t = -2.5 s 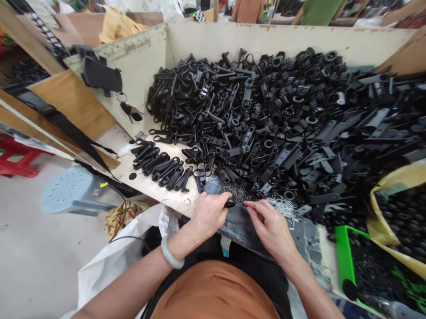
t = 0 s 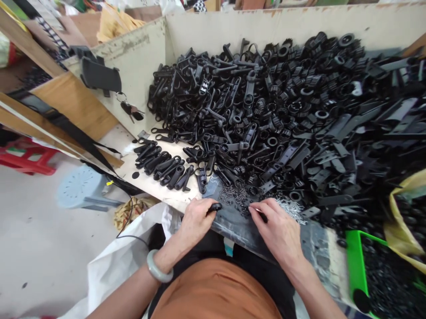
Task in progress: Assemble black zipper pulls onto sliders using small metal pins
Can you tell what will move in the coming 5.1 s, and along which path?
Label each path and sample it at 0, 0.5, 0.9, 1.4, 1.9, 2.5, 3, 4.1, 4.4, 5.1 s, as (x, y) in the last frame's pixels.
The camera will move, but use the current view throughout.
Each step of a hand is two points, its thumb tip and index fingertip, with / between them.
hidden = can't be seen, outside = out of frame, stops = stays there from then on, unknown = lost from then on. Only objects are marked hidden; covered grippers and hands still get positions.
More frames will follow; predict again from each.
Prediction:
black zipper pull body with ring end: (214, 208) (218, 204) (213, 213) (217, 217) (224, 230) (229, 233) (230, 225) (228, 216) stops
thin metal pin tool: (261, 214) (253, 226) (254, 226) (255, 231) (264, 236) (267, 234) hidden (271, 232) (236, 219) (234, 219)
left hand: (210, 210)/(219, 208) (219, 207)/(221, 209) (232, 212)/(229, 217) (235, 220)/(231, 223) (242, 222)/(230, 224) (241, 248)/(242, 233) (235, 246)/(233, 236) (235, 216)/(238, 221) stops
right hand: (255, 206)/(251, 208) (242, 218)/(237, 220) (238, 216)/(232, 216) (237, 222)/(233, 222) (244, 226)/(240, 222) (247, 227)/(247, 225) (241, 226)/(237, 225) (260, 226)/(258, 218) (256, 232)/(236, 217) (250, 230)/(233, 219)

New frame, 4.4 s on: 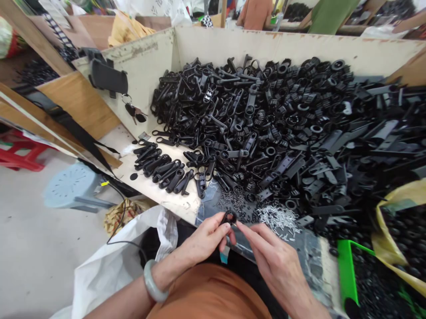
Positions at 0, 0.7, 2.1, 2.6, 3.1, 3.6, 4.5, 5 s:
black zipper pull body with ring end: (228, 220) (227, 219) (220, 206) (225, 214) (226, 225) (215, 204) (227, 207) (209, 205)
flat black cover plate with ring: hidden hidden hidden (316, 187) (248, 221) (227, 219) (230, 217) (211, 209)
thin metal pin tool: (236, 225) (233, 225) (330, 205) (331, 176) hidden hidden hidden hidden
left hand: (235, 222)/(235, 229) (234, 221)/(234, 227) (226, 205)/(225, 206) (234, 209)/(236, 203) (229, 211)/(236, 214) (230, 205)/(222, 196) (237, 209)/(237, 207) (211, 205)/(218, 199)
right hand: (255, 239)/(235, 224) (249, 237)/(232, 225) (321, 217)/(314, 218) (317, 179)/(325, 189) (248, 220)/(244, 217) (236, 237)/(231, 221) (235, 232)/(228, 220) (210, 221)/(212, 222)

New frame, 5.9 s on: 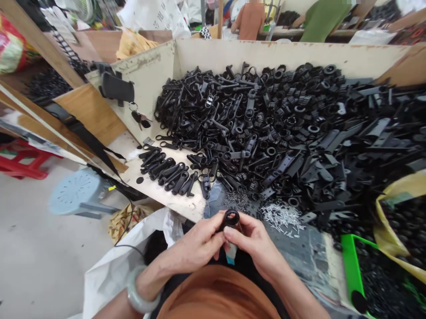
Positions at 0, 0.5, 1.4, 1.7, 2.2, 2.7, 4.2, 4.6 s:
black zipper pull body with ring end: (228, 222) (204, 211) hidden hidden hidden hidden hidden hidden
black zipper pull body with ring end: (205, 184) (205, 184) (219, 195) (221, 218) (221, 224) (231, 230) (240, 236) (234, 225)
flat black cover plate with ring: (227, 222) (204, 212) hidden hidden hidden hidden hidden hidden
thin metal pin tool: hidden hidden (243, 187) (252, 191) (265, 196) hidden hidden (253, 214)
small black round insert: hidden hidden hidden hidden hidden (238, 217) (242, 235) (236, 224)
left hand: (230, 233)/(238, 227) (204, 213)/(209, 211) (203, 192)/(206, 196) (227, 201)/(230, 202) (223, 203)/(235, 209) (237, 216)/(243, 213) (244, 242)/(250, 238) (231, 232)/(237, 212)
right hand: (222, 230)/(221, 226) (228, 226)/(224, 213) (223, 197)/(224, 204) (240, 222)/(234, 219) (263, 199)/(261, 194) (246, 221)/(242, 218) (251, 241)/(250, 224) (239, 222)/(235, 214)

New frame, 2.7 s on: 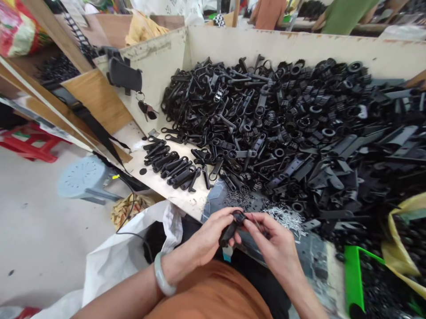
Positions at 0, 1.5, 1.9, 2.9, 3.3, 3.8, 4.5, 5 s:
black zipper pull body with ring end: (231, 229) (240, 236) (235, 225) (226, 229) (228, 235) (217, 213) (223, 211) (229, 220)
thin metal pin tool: hidden hidden (255, 215) hidden hidden hidden (252, 219) (261, 235)
small black round insert: (239, 217) (241, 235) (236, 223) (230, 225) (231, 231) (220, 210) (224, 208) (231, 218)
left hand: (239, 215)/(244, 213) (243, 242)/(250, 239) (231, 231)/(238, 211) (234, 240)/(232, 235) (235, 249)/(235, 247) (222, 217)/(220, 219) (234, 215)/(229, 220) (246, 227)/(237, 230)
right hand: (247, 222)/(243, 218) (250, 242)/(251, 225) (239, 222)/(236, 213) (234, 226)/(230, 217) (235, 232)/(225, 222) (260, 229)/(255, 228) (253, 222)/(249, 225) (248, 228)/(245, 230)

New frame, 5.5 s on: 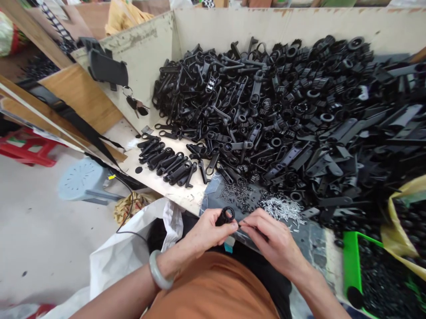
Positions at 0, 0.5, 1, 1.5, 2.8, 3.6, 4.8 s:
black zipper pull body with ring end: (225, 217) (226, 217) (226, 212) (229, 228) (230, 215) (229, 213) (220, 206)
thin metal pin tool: (241, 224) (242, 226) (258, 229) (263, 231) hidden (236, 220) (329, 150)
small black round insert: (228, 214) (230, 213) (228, 209) (234, 216) (233, 212) (231, 210) (224, 193)
left hand: (243, 223)/(233, 225) (243, 225)/(235, 228) (244, 219)/(233, 220) (246, 230)/(237, 231) (236, 216)/(235, 223) (233, 215)/(234, 223) (234, 198)/(230, 198)
right hand: (246, 226)/(241, 229) (247, 227)/(240, 230) (246, 224)/(241, 222) (249, 225)/(248, 225) (249, 227)/(238, 213) (249, 233)/(233, 221) (325, 152)/(326, 150)

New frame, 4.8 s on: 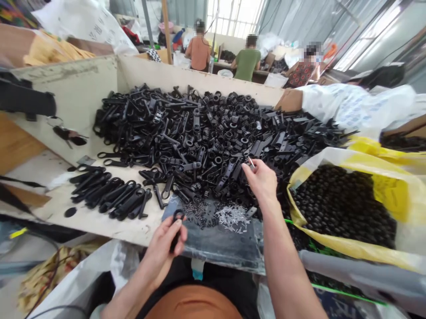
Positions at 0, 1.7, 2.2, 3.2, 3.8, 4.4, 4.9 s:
black zipper pull body with ring end: (176, 229) (190, 226) (193, 238) (196, 232) (196, 228) (163, 211) hidden
flat black cover plate with ring: hidden (191, 232) (192, 239) (196, 232) (196, 228) (163, 211) hidden
thin metal pin tool: (252, 164) hidden hidden hidden hidden hidden (197, 162)
small black round insert: (179, 215) (192, 219) (197, 231) (199, 228) (199, 218) (169, 203) hidden
right hand: (249, 166)/(251, 164) (200, 245)/(194, 240) (190, 243)/(190, 242) (191, 237)/(190, 237) (193, 227)/(195, 232) (161, 217)/(163, 208) (195, 164)/(196, 163)

